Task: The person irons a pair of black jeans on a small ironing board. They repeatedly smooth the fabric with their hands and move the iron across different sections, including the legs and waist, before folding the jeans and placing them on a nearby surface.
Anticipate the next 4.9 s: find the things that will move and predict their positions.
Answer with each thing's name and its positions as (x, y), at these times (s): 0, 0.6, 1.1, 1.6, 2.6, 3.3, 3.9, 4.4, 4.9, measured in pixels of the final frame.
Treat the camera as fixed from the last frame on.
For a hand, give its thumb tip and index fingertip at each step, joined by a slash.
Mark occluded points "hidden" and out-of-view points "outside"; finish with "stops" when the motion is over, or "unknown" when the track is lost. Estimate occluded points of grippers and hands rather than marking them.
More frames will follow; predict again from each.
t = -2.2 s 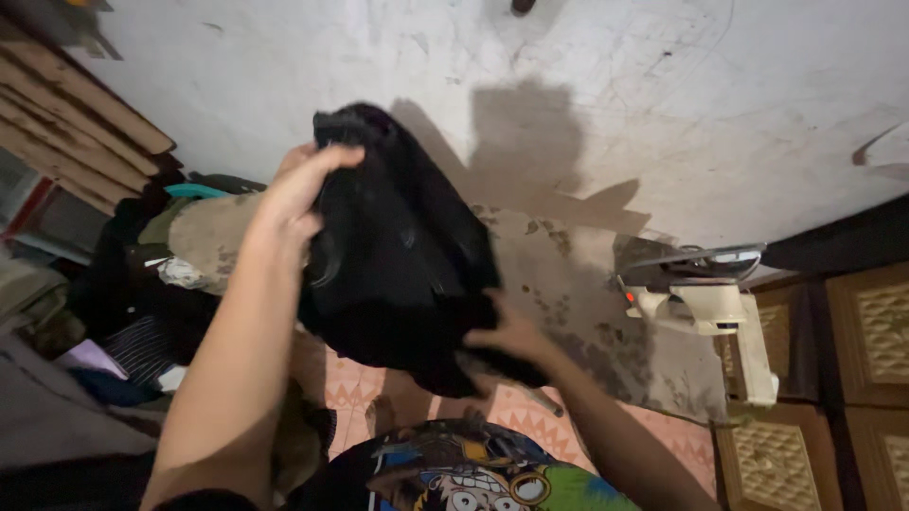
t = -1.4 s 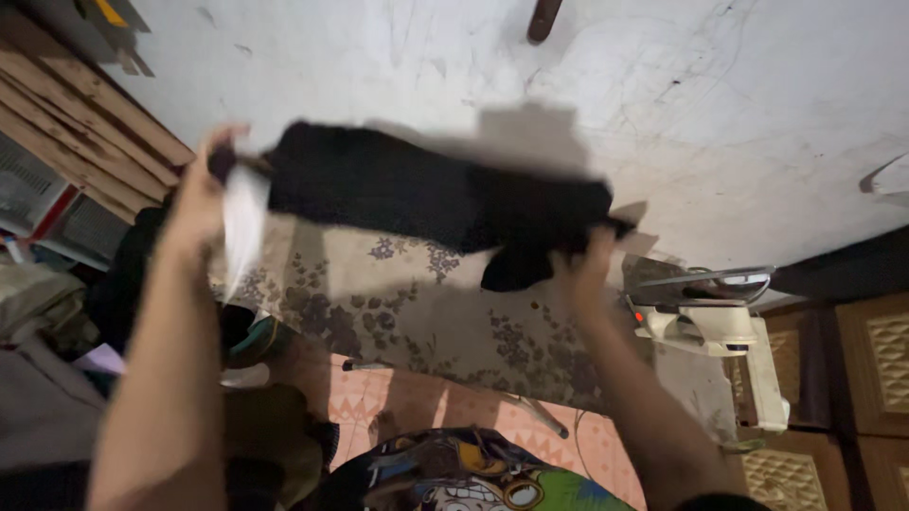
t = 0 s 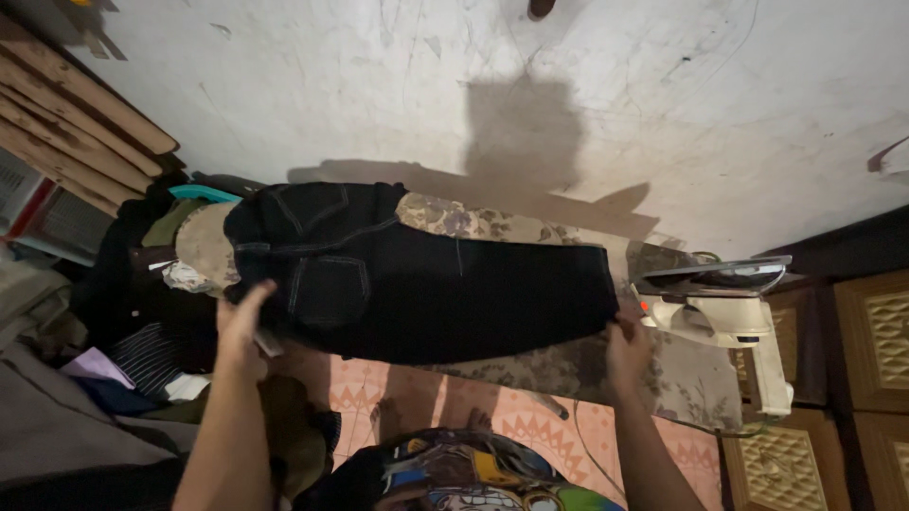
black jeans: (405, 284) (416, 297) (425, 291) (425, 291) (425, 291) (425, 291) (425, 291) (423, 273) (394, 273)
cream clothes iron: (710, 298) (710, 298) (710, 298) (710, 298) (527, 296) (587, 313) (477, 316) (416, 320) (402, 295)
left hand: (265, 290)/(241, 281) (281, 283)/(253, 263) (380, 287)/(369, 256) (442, 325)/(433, 289) (435, 323)/(416, 287) (431, 325)/(413, 290) (313, 292)/(269, 274) (274, 280)/(262, 279) (244, 264)/(238, 265)
right hand: (607, 322)/(616, 312) (589, 346)/(606, 322) (550, 347)/(580, 312) (675, 341)/(701, 339) (512, 289)/(534, 273) (576, 310)/(596, 295) (461, 316)/(488, 299) (406, 326)/(422, 300) (386, 298)/(409, 278)

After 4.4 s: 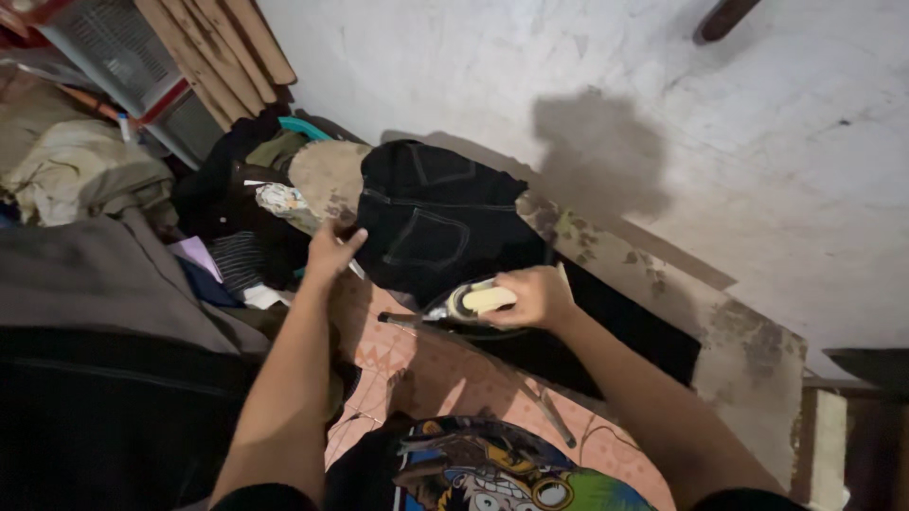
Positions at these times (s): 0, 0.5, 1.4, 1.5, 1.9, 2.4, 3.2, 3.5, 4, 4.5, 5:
black jeans: (497, 263) (479, 254) (488, 251) (493, 251) (500, 251) (498, 248) (496, 249) (497, 249) (486, 245) (488, 252) (483, 274)
cream clothes iron: (494, 305) (483, 276) (475, 279) (457, 269) (423, 261) (462, 260) (434, 261) (420, 259) (474, 246) (422, 223) (524, 246)
left hand: (353, 230)/(341, 227) (335, 208)/(330, 208) (355, 192)/(343, 195) (344, 183)/(334, 184) (367, 213)/(356, 204) (369, 209)/(359, 206) (367, 207)/(360, 206) (369, 204)/(362, 204) (370, 188)/(357, 191) (365, 187)/(357, 188) (427, 236)/(424, 214)
right hand: (484, 308)/(504, 288) (472, 276)/(495, 263) (457, 278)/(486, 273) (441, 270)/(471, 265) (407, 254)/(436, 242) (454, 257)/(484, 247) (420, 262)/(452, 252) (403, 259)/(436, 252) (461, 245)/(492, 241) (409, 220)/(442, 216) (506, 239)/(539, 242)

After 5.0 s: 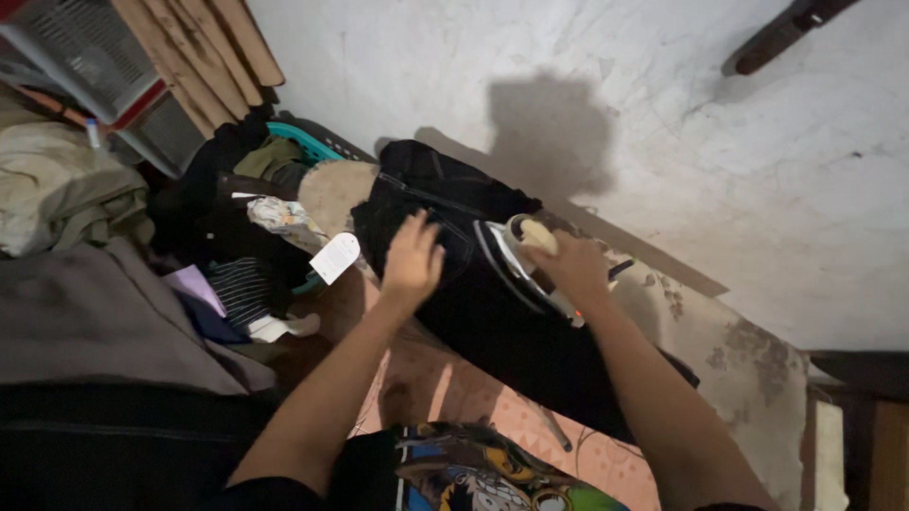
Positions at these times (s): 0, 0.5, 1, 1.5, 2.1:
cream clothes iron: (537, 263) (577, 389) (763, 379) (782, 390) (782, 390)
left hand: (436, 247)/(433, 225) (463, 283)/(459, 250) (526, 314)/(539, 281) (522, 263)/(528, 252) (495, 287)/(483, 292)
right hand: (516, 253)/(548, 255) (575, 390)/(595, 373) (768, 376)/(776, 377) (735, 410)/(751, 409) (555, 273)/(576, 247)

